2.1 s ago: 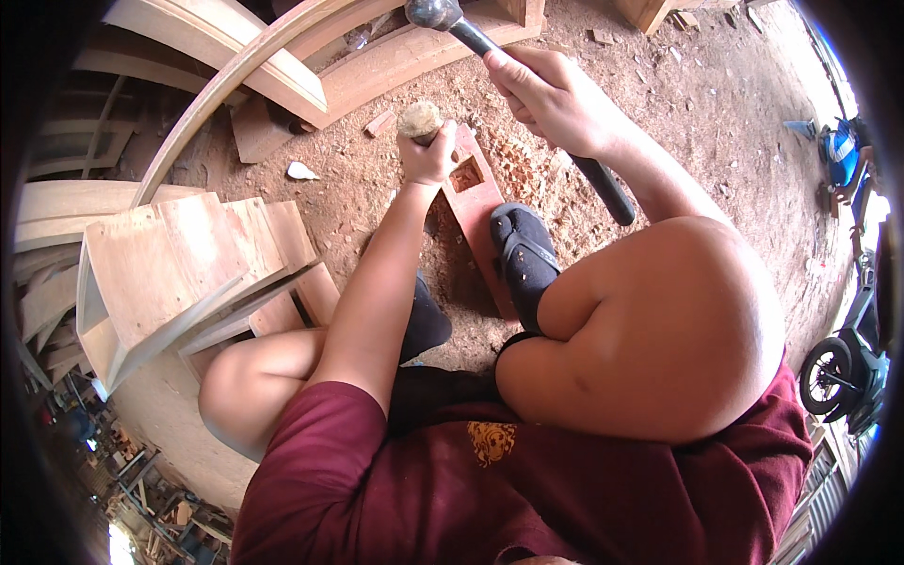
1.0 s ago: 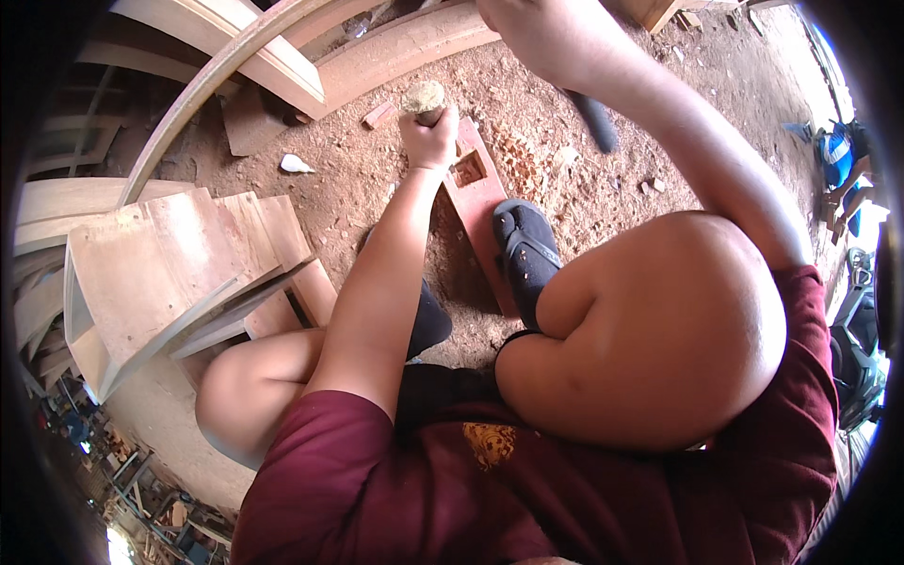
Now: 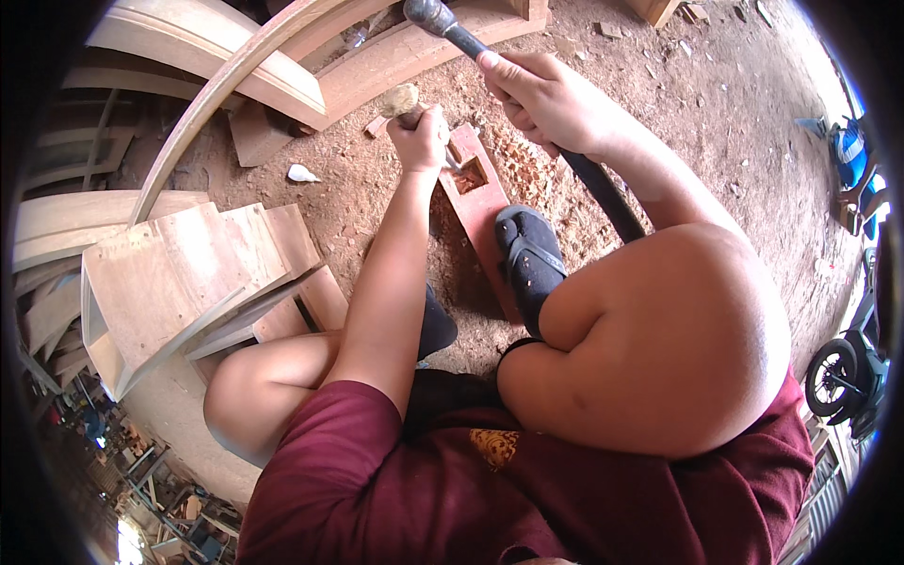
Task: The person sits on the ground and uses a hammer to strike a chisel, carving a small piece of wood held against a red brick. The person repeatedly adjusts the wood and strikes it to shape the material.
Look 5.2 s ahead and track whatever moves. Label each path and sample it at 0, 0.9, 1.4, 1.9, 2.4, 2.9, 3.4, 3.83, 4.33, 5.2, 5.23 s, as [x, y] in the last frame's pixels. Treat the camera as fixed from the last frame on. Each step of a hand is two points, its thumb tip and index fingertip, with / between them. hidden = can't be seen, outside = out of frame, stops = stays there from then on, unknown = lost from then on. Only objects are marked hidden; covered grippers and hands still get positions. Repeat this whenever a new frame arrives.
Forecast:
ball-peen hammer with black handle: [487, 59] [621, 151] [458, 103] [500, 88] [526, 64] [523, 64] [522, 64] [528, 48] [655, 150] [515, 96] [515, 95]
chisel with mushroomed wooden handle: [412, 119] [430, 121] [440, 128] [426, 114] [427, 125] [432, 119] [422, 116] [437, 110] [463, 105] [451, 101] [445, 101]
left hand: [434, 105]/[432, 121] [450, 112]/[452, 135] [464, 119]/[463, 130] [438, 87]/[439, 102] [439, 97]/[439, 116] [450, 96]/[449, 114] [441, 99]/[440, 117] [462, 101]/[460, 119] [485, 102]/[484, 125] [462, 77]/[462, 95] [460, 76]/[460, 93]
right hand: [482, 62]/[503, 106] [457, 29]/[471, 42] [464, 101]/[495, 104] [498, 90]/[518, 132] [519, 56]/[541, 107] [516, 61]/[542, 112] [517, 63]/[538, 113] [524, 49]/[540, 89] [485, 80]/[498, 79] [517, 101]/[540, 133] [518, 100]/[540, 136]

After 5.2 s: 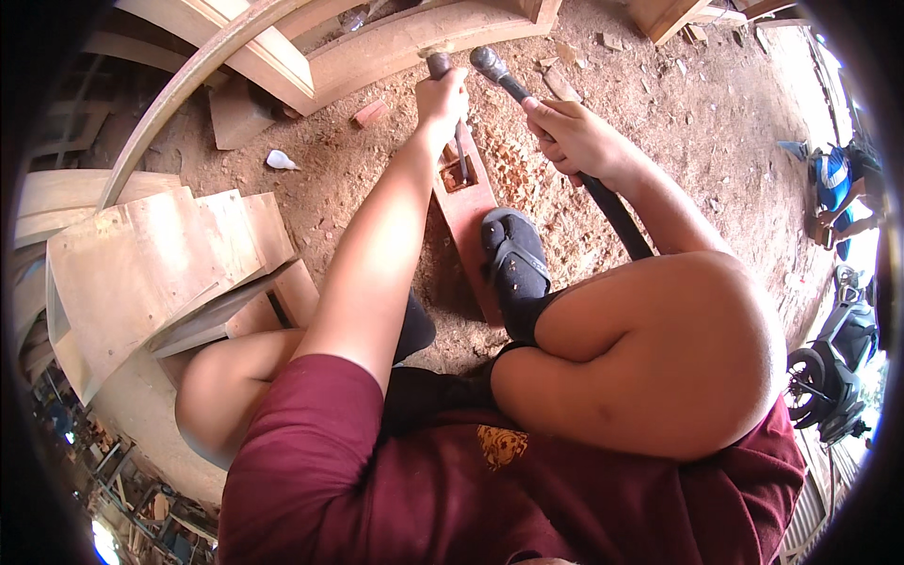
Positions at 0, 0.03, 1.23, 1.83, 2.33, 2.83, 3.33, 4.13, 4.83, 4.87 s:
ball-peen hammer with black handle: [525, 99] [526, 98] [634, 134] [507, 87] [535, 90] [653, 140] [615, 95] [541, 72] stops
chisel with mushroomed wooden handle: [448, 96] [441, 95] [440, 109] [460, 117] [417, 114] [450, 106] [457, 104] [430, 97] [435, 103] [427, 101]
left hand: [463, 73]/[460, 90] [460, 71]/[458, 89] [466, 106]/[462, 121] [481, 110]/[479, 125] [436, 88]/[435, 106] [473, 103]/[470, 120] [482, 105]/[478, 123] [443, 70]/[444, 86] [462, 99]/[459, 105] [454, 93]/[452, 99]
right hand: [527, 104]/[546, 139] [528, 104]/[546, 142] [535, 53]/[541, 84] [503, 95]/[527, 113] [535, 90]/[549, 135] [575, 19]/[583, 63] [529, 19]/[537, 27] [544, 77]/[564, 117] stops

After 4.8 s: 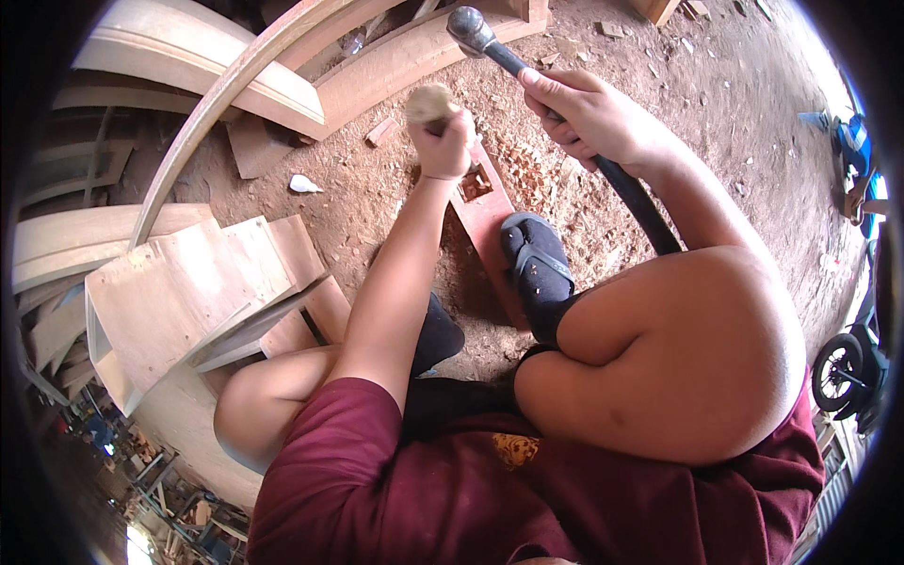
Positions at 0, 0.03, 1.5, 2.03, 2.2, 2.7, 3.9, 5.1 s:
ball-peen hammer with black handle: [525, 76] [527, 71] [211, 167] [263, 141] [247, 162] [243, 140] [348, 83] [609, 95]
chisel with mushroomed wooden handle: [435, 119] [427, 118] [196, 212] [220, 179] [212, 199] [211, 181] [269, 195] [412, 131]
reddish wood block with mortise holes: [489, 229] [489, 229] [489, 229] [511, 232] [542, 211] [544, 219] [484, 232] [484, 232]
left hand: [461, 111]/[460, 117] [452, 106]/[451, 113] [134, 54]/[129, 58] unknown
right hand: [524, 77]/[545, 120] [527, 75]/[547, 119] [544, 217]/[562, 187] [520, 237]/[521, 192] [566, 201]/[570, 177] [552, 197]/[573, 202] [388, 168]/[409, 115] [589, 108]/[594, 132]

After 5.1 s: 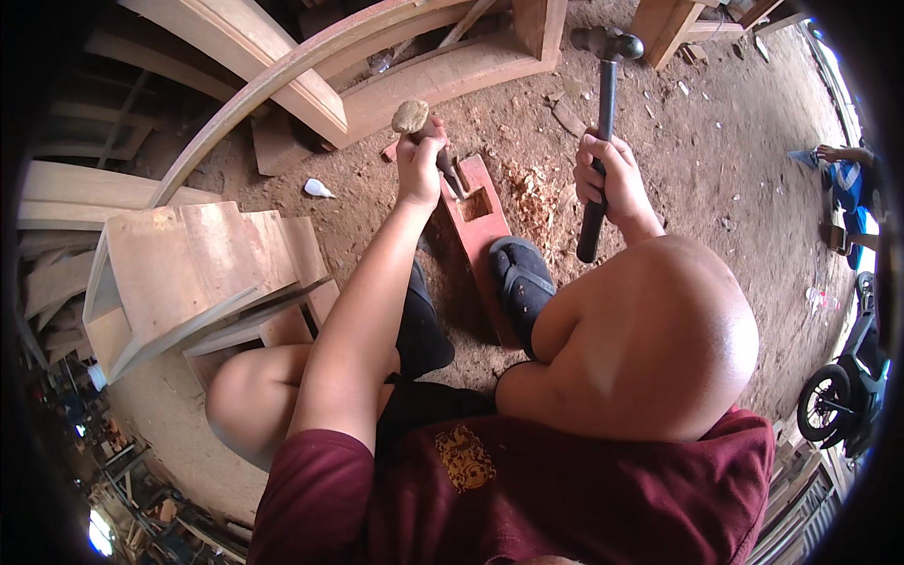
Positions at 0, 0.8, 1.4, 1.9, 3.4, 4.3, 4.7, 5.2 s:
ball-peen hammer with black handle: [605, 127] [597, 138] [674, 120] [594, 163] [629, 189] [566, 133] [565, 132] [494, 149]
chisel with mushroomed wooden handle: [431, 147] [457, 157] [472, 148] [467, 151] [489, 145] [460, 151] [447, 157] [451, 155]
left hand: [433, 130]/[442, 125] [481, 152]/[482, 155] [498, 143]/[487, 149] [491, 148]/[487, 154] [507, 148]/[503, 138] [482, 140]/[479, 145] [469, 145]/[466, 148] [470, 141]/[469, 147]
right hand: [587, 137]/[590, 158] [576, 147]/[574, 163] [694, 31]/[649, 61] [533, 104]/[547, 99] [558, 55]/[566, 96] [565, 135]/[566, 169] [564, 138]/[564, 170] [490, 139]/[515, 153]

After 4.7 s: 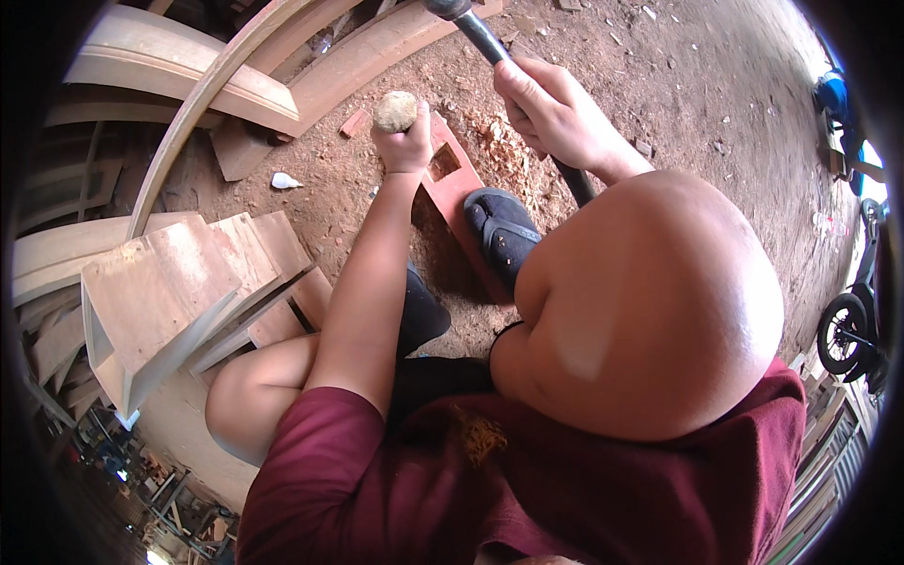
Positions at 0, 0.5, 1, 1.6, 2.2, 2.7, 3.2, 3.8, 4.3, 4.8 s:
ball-peen hammer with black handle: [503, 62] [427, 98] [462, 67] [492, 71] [496, 63] [442, 104] [455, 95] [499, 77] [548, 94] [478, 89]
chisel with mushroomed wooden handle: [400, 120] [404, 117] [403, 101] [420, 115] [407, 118] [410, 123] [400, 114] [402, 110] [427, 104] [437, 113]
left hand: [420, 103]/[418, 107] [421, 99]/[421, 105] [424, 93]/[419, 96] [441, 103]/[437, 106] [427, 105]/[423, 105] [427, 107]/[425, 106] [415, 100]/[414, 102] [421, 90]/[419, 102] [446, 94]/[445, 98] [464, 108]/[456, 99]
right hand: [502, 69]/[512, 104] [417, 88]/[455, 98] [454, 78]/[484, 103] [495, 72]/[507, 108] [499, 71]/[509, 108] [433, 90]/[467, 100] [454, 107]/[480, 121] [501, 79]/[511, 115] [483, 19]/[508, 53] [490, 86]/[517, 84]

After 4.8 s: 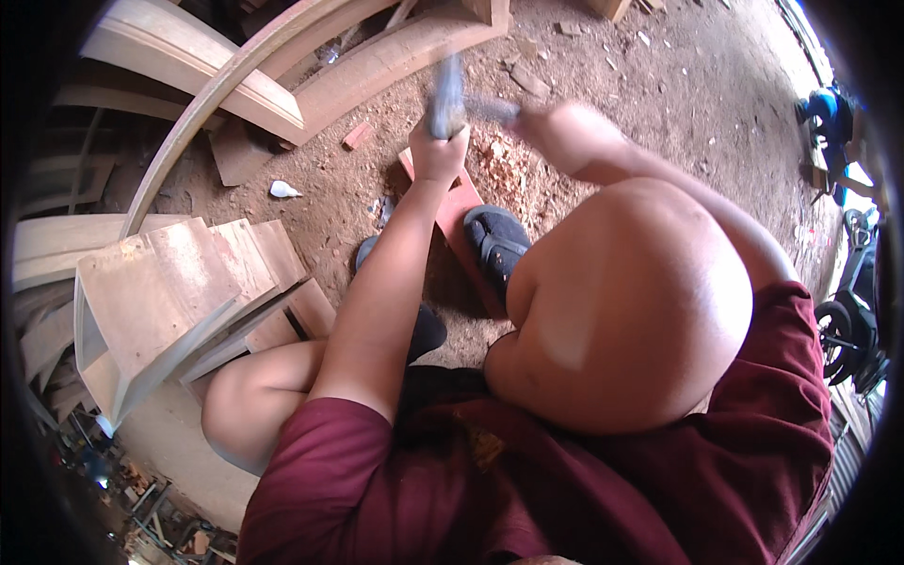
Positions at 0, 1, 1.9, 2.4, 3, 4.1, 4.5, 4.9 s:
ball-peen hammer with black handle: [494, 110] [525, 139] [527, 135] [540, 133] [553, 54] [460, 110] [529, 60] [535, 56]
chisel with mushroomed wooden handle: [442, 130] [402, 124] [388, 129] [386, 118] [418, 125] [423, 139] [502, 221] [421, 129]
left hand: [469, 126]/[462, 117] [411, 97]/[407, 108] [406, 109]/[408, 123] [408, 97]/[410, 114] [432, 115]/[438, 133] [435, 127]/[436, 133] [523, 225]/[526, 214] [443, 122]/[440, 124]
right hand: [508, 109]/[529, 108] [525, 142]/[535, 169] [528, 138]/[539, 167] [541, 138]/[548, 167] [554, 49]/[562, 94] [459, 92]/[484, 102] [528, 58]/[535, 92] [532, 48]/[544, 86]

